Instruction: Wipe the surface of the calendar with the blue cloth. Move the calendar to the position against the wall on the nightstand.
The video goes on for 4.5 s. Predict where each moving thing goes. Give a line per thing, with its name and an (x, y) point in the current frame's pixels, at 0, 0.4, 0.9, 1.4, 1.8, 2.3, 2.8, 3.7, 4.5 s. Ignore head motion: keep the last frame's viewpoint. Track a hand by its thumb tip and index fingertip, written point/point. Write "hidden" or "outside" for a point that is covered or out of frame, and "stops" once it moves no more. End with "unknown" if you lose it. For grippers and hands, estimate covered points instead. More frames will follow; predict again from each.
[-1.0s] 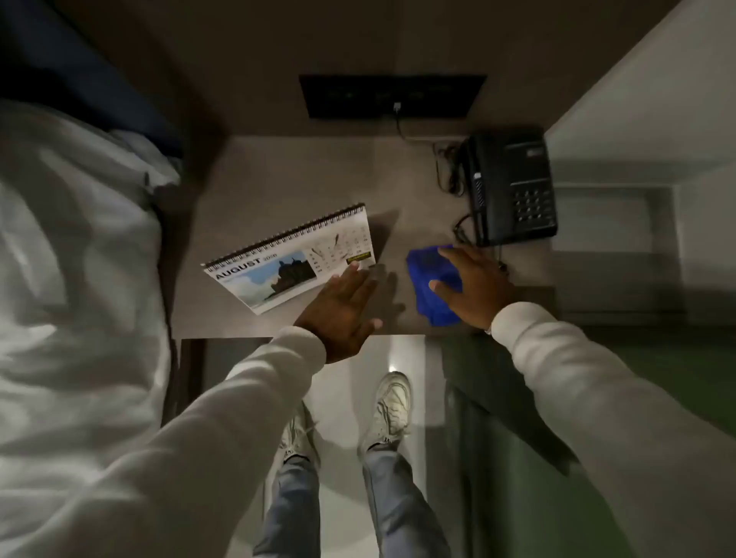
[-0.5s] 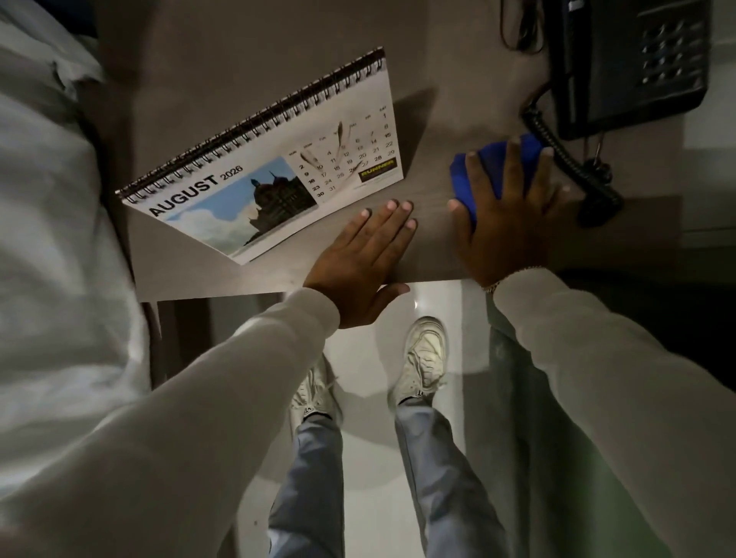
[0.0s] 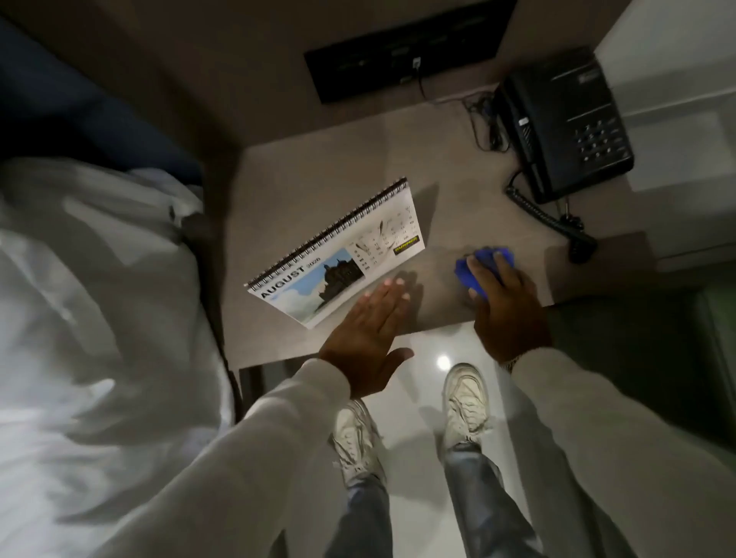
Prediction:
blue cloth: (484, 272) (420, 286) (387, 251) (379, 255) (377, 259) (383, 251) (395, 243) (368, 311) (517, 244)
spiral-bound desk calendar: (340, 255) (340, 255) (350, 257) (358, 255) (353, 251) (353, 252) (353, 251) (356, 248) (329, 256)
left hand: (410, 349)/(403, 298) (344, 286)/(348, 213) (353, 282)/(368, 207) (358, 291)/(369, 207) (356, 291)/(368, 209) (356, 293)/(366, 210) (358, 292)/(362, 213) (357, 285)/(365, 208) (434, 324)/(421, 282)
right hand: (477, 290)/(476, 262) (412, 294)/(429, 259) (377, 248)/(404, 222) (352, 253)/(388, 230) (351, 256)/(386, 234) (373, 247)/(399, 229) (389, 236)/(412, 224) (364, 298)/(377, 271) (503, 264)/(512, 232)

